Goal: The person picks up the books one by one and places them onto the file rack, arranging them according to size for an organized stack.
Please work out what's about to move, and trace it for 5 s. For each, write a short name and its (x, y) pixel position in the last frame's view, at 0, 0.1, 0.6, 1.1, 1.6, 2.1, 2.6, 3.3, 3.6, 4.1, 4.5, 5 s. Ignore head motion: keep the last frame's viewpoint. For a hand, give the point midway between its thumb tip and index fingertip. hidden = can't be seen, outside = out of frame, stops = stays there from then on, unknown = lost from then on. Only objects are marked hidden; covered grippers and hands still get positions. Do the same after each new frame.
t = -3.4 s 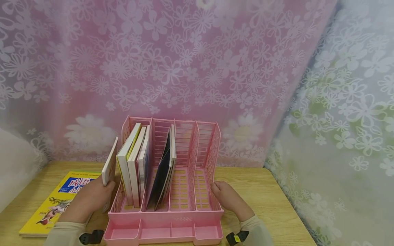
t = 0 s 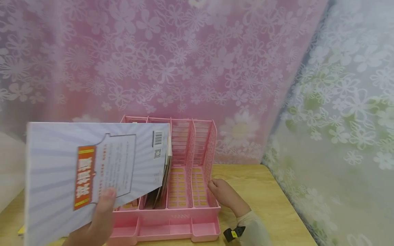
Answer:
thin book with pale lavender back cover: (98, 172) (127, 171) (180, 166) (187, 169) (185, 172) (186, 174) (191, 175) (185, 161) (187, 159) (191, 159) (190, 158) (190, 161)
left hand: (123, 176) (135, 174) (185, 179) (190, 182) (188, 186) (190, 190) (195, 187) (191, 167) (193, 166) (194, 175) (195, 173) (187, 207)

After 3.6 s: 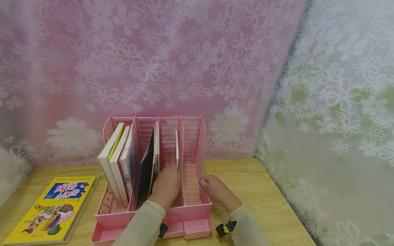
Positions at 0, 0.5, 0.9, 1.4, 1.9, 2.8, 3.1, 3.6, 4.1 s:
left hand: (183, 164) (185, 173) (185, 171) (177, 206) (112, 202) (112, 198) stops

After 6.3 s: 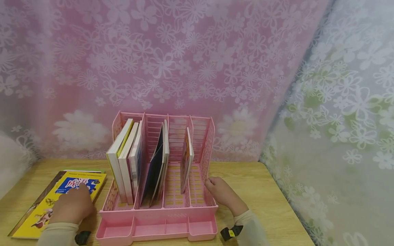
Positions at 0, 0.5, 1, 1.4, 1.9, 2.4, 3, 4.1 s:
yellow book: (63, 203) (63, 204) (73, 184) (82, 164) (77, 160) (78, 163) (80, 167) (88, 167)

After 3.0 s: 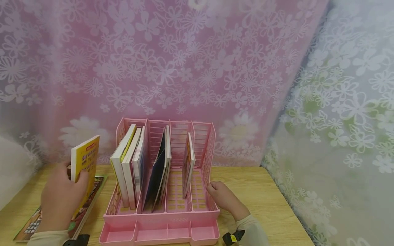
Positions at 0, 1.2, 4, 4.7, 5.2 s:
yellow book: (85, 171) (92, 171) (97, 171) (99, 171) (101, 172)
left hand: (84, 165) (85, 125) (106, 177) (108, 175) (109, 176)

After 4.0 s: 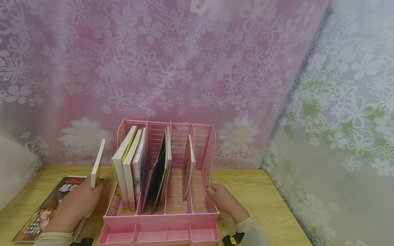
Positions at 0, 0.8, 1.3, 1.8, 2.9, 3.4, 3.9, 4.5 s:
yellow book: (97, 172) (100, 172) (101, 173) hidden (69, 150) (60, 153) (54, 157) (59, 164)

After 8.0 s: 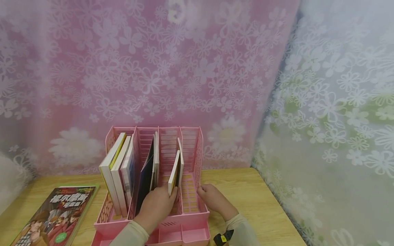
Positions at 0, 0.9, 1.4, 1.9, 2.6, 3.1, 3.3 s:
yellow book: (175, 176) (175, 183) (178, 185) (175, 180) (171, 173) (171, 171) (174, 171)
left hand: (178, 191) (181, 197) (183, 196) (180, 185) (174, 174) stops

